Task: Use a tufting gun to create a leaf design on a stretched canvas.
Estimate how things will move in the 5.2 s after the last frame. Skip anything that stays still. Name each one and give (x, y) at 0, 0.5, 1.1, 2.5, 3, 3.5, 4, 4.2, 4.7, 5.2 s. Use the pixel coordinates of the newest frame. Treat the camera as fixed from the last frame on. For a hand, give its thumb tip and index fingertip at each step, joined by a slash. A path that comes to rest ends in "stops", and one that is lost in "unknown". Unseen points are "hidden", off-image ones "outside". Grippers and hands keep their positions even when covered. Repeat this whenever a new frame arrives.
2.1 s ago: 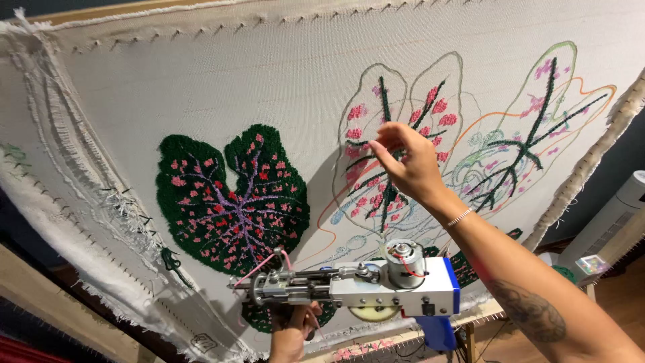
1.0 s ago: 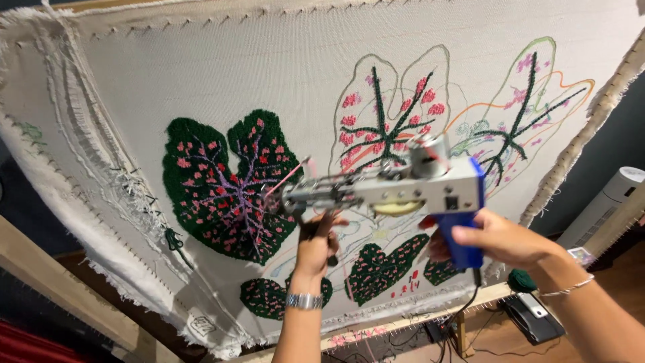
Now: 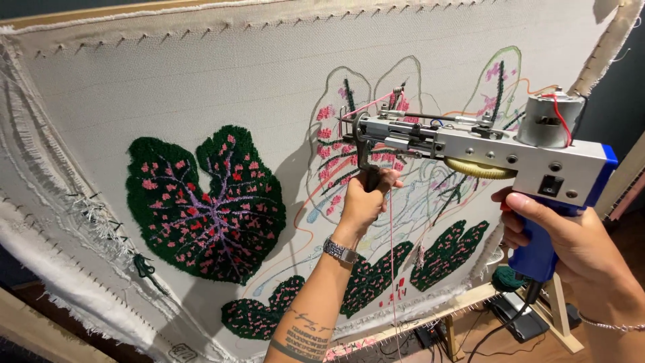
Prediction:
silver and blue tufting gun: (482, 151) (473, 142) (450, 141) (486, 142) (480, 149) (469, 151) (460, 146) (459, 147) (449, 145) (433, 155)
pink yarn strand: (392, 227) (385, 218) (385, 199) (406, 192) (417, 199) (407, 200) (397, 207) (397, 207) stops
left hand: (393, 172)/(396, 177) (384, 171)/(387, 169) (389, 153)/(382, 145) (363, 142)/(354, 147) (334, 116)/(329, 110) (355, 160)/(346, 166) (395, 171)/(400, 170) (395, 175)/(397, 177) (396, 172)/(397, 170) (380, 166)/(383, 162)
right hand: (513, 202)/(498, 200) (499, 187)/(487, 192) (462, 186)/(467, 187) (525, 195)/(506, 191) (515, 201)/(500, 194) (501, 202)/(493, 195) (486, 192)/(482, 182) (483, 193)/(481, 185) (472, 188)/(477, 183) (447, 198)/(440, 197)

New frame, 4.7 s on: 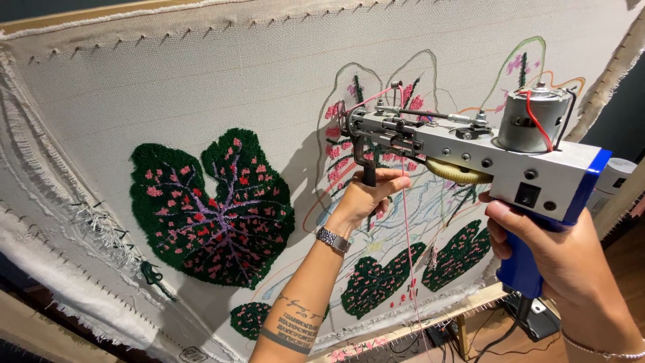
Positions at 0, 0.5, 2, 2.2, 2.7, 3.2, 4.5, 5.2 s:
silver and blue tufting gun: (466, 154) (448, 165) (456, 167) (448, 164) (447, 161) (456, 156) (483, 167) (467, 160)
pink yarn strand: (405, 217) (401, 217) (405, 215) (403, 215) (407, 213) (432, 236) (425, 222) (418, 218)
left hand: (406, 181)/(406, 178) (388, 175)/(392, 169) (392, 181)/(394, 175) (390, 176)/(392, 170) (385, 174)/(387, 169) (388, 168)/(389, 157) (410, 189)/(420, 177) (404, 181)/(414, 174)
right hand: (493, 207)/(498, 200) (463, 218)/(456, 216) (477, 222)/(467, 219) (468, 216)/(459, 210) (463, 212)/(465, 209) (472, 207)/(463, 208) (517, 231)/(500, 220) (497, 219)/(479, 213)

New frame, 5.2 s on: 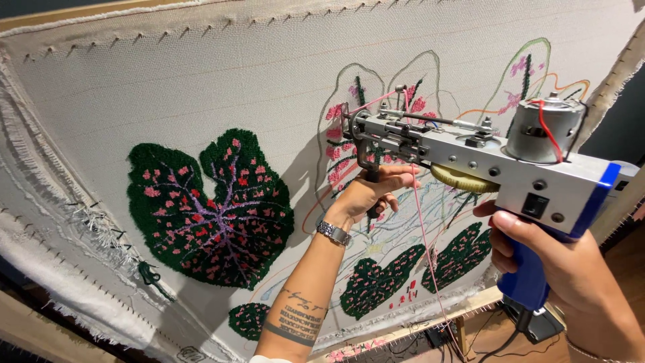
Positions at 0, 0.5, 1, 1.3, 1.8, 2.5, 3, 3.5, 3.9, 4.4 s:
silver and blue tufting gun: (472, 159) (448, 154) (449, 148) (484, 166) (473, 199) (234, 235) (247, 257) (264, 261) (266, 262) (269, 263)
pink yarn strand: (420, 217) (416, 212) (436, 210) (451, 219) (430, 251) (255, 311) (260, 317) (267, 317) (269, 321) (271, 322)
left hand: (407, 180)/(416, 173) (388, 160)/(395, 162) (388, 154)/(394, 153) (409, 172)/(421, 161) (395, 218)/(403, 221) (198, 278)/(216, 274) (212, 289)/(221, 293) (226, 292)/(231, 298) (224, 292)/(229, 290) (224, 291)/(230, 289)
right hand: (502, 219)/(483, 213) (466, 209)/(465, 208) (468, 201)/(464, 201) (519, 226)/(500, 212) (550, 248)/(520, 237) (327, 127)/(337, 122) (349, 125)/(352, 126) (342, 129)/(348, 129) (337, 125)/(343, 123) (335, 123)/(341, 120)

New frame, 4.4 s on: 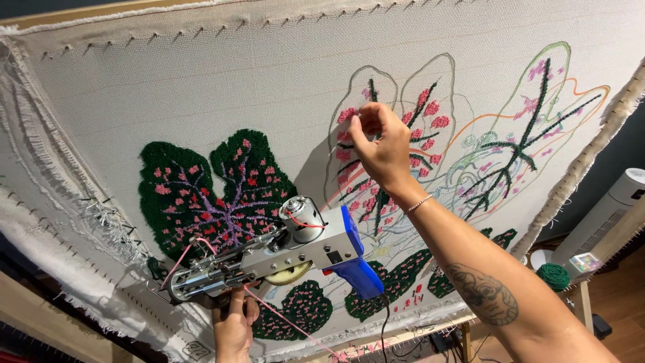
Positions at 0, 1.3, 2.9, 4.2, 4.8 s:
silver and blue tufting gun: (281, 259) (325, 240) (382, 232) (483, 226) (528, 159)
pink yarn strand: (282, 318) (316, 299) (525, 210) (386, 270) (410, 229)
left hand: (237, 286)/(242, 283) (284, 260)/(296, 262) (332, 242)/(339, 245) (397, 229)/(403, 234) (430, 165)/(436, 170)
right hand: (354, 119)/(360, 116) (355, 290)/(340, 261) (525, 146)/(511, 144) (524, 278)/(509, 271) (566, 221)/(538, 217)

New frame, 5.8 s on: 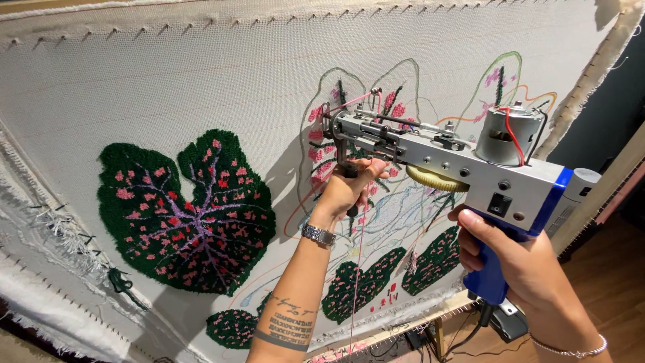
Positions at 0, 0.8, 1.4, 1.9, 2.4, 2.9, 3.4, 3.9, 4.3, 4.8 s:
silver and blue tufting gun: (445, 161) (455, 155) (492, 166) (475, 170) (464, 166) (439, 165) (444, 156) (469, 167) (489, 170) (466, 168)
pink yarn strand: (362, 232) (361, 229) (384, 227) (376, 234) (374, 230) (364, 227) (354, 230) (369, 228) (392, 228) (386, 227)
left hand: (381, 164)/(384, 173) (381, 167)/(387, 162) (400, 176)/(409, 182) (400, 190)/(400, 191) (394, 186)/(394, 189) (380, 169)/(385, 171) (383, 163)/(388, 160) (395, 174)/(400, 170) (402, 182)/(412, 186) (392, 185)/(400, 188)
right hand: (465, 215)/(457, 218) (480, 212)/(464, 210) (529, 231)/(495, 219) (508, 231)/(485, 221) (495, 225)/(474, 217) (456, 217)/(451, 220) (464, 208)/(461, 213) (499, 225)/(477, 216) (528, 232)/(494, 222) (502, 225)/(477, 218)

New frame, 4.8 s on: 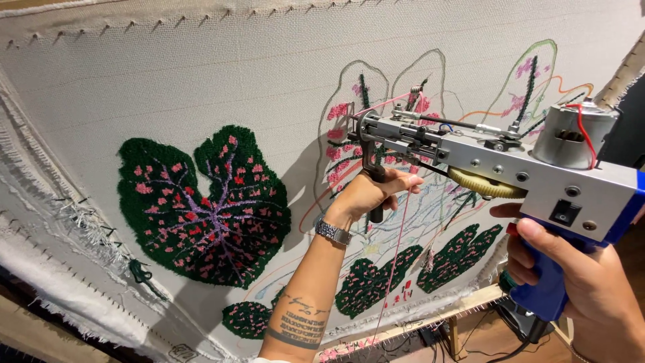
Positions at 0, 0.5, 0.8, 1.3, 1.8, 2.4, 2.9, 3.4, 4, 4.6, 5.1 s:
silver and blue tufting gun: (491, 163) (473, 163) (467, 160) (474, 165) (507, 182) (483, 165) (467, 161) (482, 165) (509, 194) (553, 204) (556, 215)
pink yarn strand: (403, 222) (395, 222) (389, 220) (410, 211) (399, 230) (396, 222) (386, 225) (393, 221) (410, 228) (450, 229) (458, 232)
left hand: (411, 179)/(418, 182) (406, 168)/(411, 170) (403, 164)/(409, 164) (405, 167)/(413, 162) (418, 187)/(426, 190) (415, 180)/(413, 188) (403, 164)/(409, 165) (411, 167)/(416, 164) (421, 194)/(427, 189) (349, 123)/(339, 110) (346, 124)/(343, 119)
right hand: (528, 225)/(500, 216) (494, 220)/(481, 218) (489, 217)/(484, 216) (499, 224)/(484, 218) (546, 247)/(514, 235) (514, 227)/(496, 218) (484, 218)/(480, 215) (505, 225)/(494, 217) (544, 264)/(520, 246) (580, 283)/(545, 261) (584, 291)/(549, 274)

